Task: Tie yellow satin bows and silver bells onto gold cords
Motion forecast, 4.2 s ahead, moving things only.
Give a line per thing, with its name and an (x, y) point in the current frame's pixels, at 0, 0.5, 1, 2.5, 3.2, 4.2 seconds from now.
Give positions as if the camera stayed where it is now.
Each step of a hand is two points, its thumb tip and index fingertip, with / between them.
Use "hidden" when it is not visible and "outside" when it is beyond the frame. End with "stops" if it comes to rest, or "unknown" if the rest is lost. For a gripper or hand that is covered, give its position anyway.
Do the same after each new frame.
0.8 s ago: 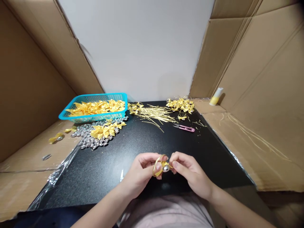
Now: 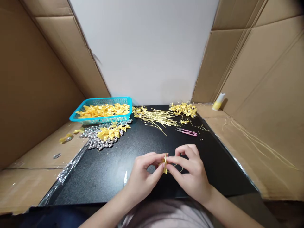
yellow satin bow with silver bell and gold cord: (165, 166) (164, 165) (165, 164) (163, 166) (164, 164) (165, 148)
left hand: (165, 165)/(169, 158) (165, 164)/(169, 153) (166, 165)/(169, 154) (166, 165)/(168, 153) (165, 164)/(166, 152) (167, 151)/(169, 141)
right hand: (169, 161)/(166, 161) (166, 160)/(164, 161) (166, 162)/(165, 164) (166, 159)/(165, 166) (178, 148)/(177, 153) (211, 80)/(214, 74)

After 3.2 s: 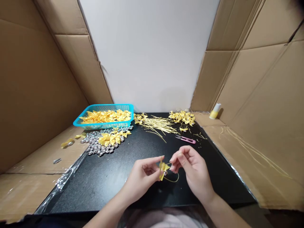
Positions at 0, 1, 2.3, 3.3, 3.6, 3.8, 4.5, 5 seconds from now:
yellow satin bow with silver bell and gold cord: (164, 170) (166, 154) (169, 162) (169, 157) (169, 167) (167, 170) (170, 179) (173, 172)
left hand: (165, 170)/(166, 158) (167, 157)/(169, 148) (169, 165)/(171, 156) (161, 161)/(170, 157) (160, 174)/(173, 183) (160, 187)/(172, 189) (166, 203)/(178, 199) (167, 186)/(180, 187)
right hand: (178, 153)/(177, 158) (206, 94)/(209, 90) (205, 80)/(206, 78) (254, 118)/(249, 119) (190, 183)/(191, 187) (182, 182)/(181, 184) (182, 188)/(180, 190) (188, 165)/(188, 166)

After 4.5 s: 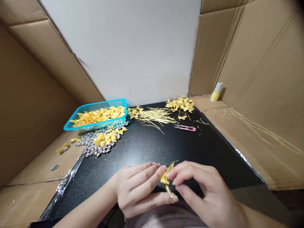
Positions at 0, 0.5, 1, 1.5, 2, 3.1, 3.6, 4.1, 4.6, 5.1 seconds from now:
yellow satin bow with silver bell and gold cord: (166, 178) (169, 169) (166, 159) (165, 173) (164, 172) (163, 162) (159, 161) (163, 165) (163, 170) (164, 175)
left hand: (163, 203)/(176, 198) (165, 183)/(178, 184) (165, 164)/(169, 148) (161, 188)/(173, 187) (162, 186)/(171, 183) (156, 169)/(166, 170) (156, 165)/(162, 156) (161, 170)/(165, 153) (162, 173)/(165, 154) (163, 178)/(167, 156)
right hand: (178, 187)/(176, 192) (185, 160)/(185, 162) (190, 145)/(188, 144) (171, 169)/(173, 172) (166, 170)/(169, 173) (162, 157)/(170, 163) (168, 164)/(166, 160) (166, 155)/(166, 162) (164, 163)/(165, 161) (163, 163)/(165, 162)

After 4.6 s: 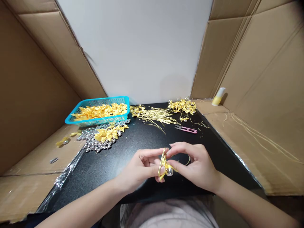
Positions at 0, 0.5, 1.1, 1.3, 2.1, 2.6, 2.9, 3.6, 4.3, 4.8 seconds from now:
left hand: (166, 171)/(169, 153) (167, 176)/(171, 155) (165, 173)/(170, 153) (165, 173)/(170, 154) (164, 173)/(167, 155) (162, 171)/(164, 151) (165, 166)/(168, 152) (157, 181)/(167, 178) (159, 187)/(159, 183) (159, 184)/(160, 181)
right hand: (168, 161)/(169, 159) (166, 162)/(169, 160) (168, 164)/(172, 161) (168, 164)/(175, 162) (166, 163)/(178, 155) (173, 161)/(180, 156) (167, 161)/(169, 164) (182, 166)/(192, 173) (166, 177)/(170, 178) (165, 169)/(170, 175)

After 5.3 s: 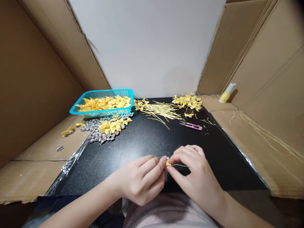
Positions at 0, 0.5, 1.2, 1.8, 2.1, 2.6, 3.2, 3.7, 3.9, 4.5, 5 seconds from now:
yellow satin bow with silver bell and gold cord: (168, 163) (167, 162) (168, 163) (163, 150) (164, 150) (167, 155) (167, 155) (167, 156) (167, 155) stops
left hand: (163, 177)/(163, 175) (163, 172)/(161, 174) (167, 166)/(162, 173) (162, 156)/(158, 166) (158, 153)/(154, 165) (161, 168)/(159, 174) (161, 166)/(158, 172) (162, 166)/(159, 173) (163, 160)/(160, 169) (161, 154)/(157, 168) (161, 155)/(160, 164)
right hand: (169, 163)/(172, 169) (172, 166)/(170, 169) (170, 164)/(171, 167) (172, 170)/(178, 174) (173, 158)/(174, 156) (166, 158)/(169, 158) (167, 161)/(172, 164) (167, 161)/(173, 162) (168, 158)/(172, 162) (174, 151)/(176, 160) (168, 158)/(170, 163)

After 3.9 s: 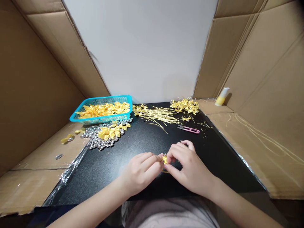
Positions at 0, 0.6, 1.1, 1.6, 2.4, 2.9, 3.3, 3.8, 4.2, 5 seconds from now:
yellow satin bow with silver bell and gold cord: (165, 159) (165, 156) (164, 157) (167, 157) (166, 161) (164, 156) (163, 141) (156, 78) (155, 100) (157, 95)
left hand: (161, 164)/(159, 173) (160, 159)/(156, 172) (160, 160)/(159, 169) (162, 160)/(157, 172) (162, 166)/(162, 175) (162, 163)/(160, 173) (162, 148)/(159, 156) (149, 89)/(142, 108) (151, 109)/(144, 125) (151, 104)/(148, 117)
right hand: (167, 162)/(170, 166) (172, 155)/(174, 164) (166, 162)/(169, 167) (175, 159)/(173, 159) (168, 162)/(171, 164) (167, 158)/(170, 163) (166, 144)/(166, 142) (169, 84)/(171, 72) (160, 96)/(162, 99) (161, 96)/(163, 98)

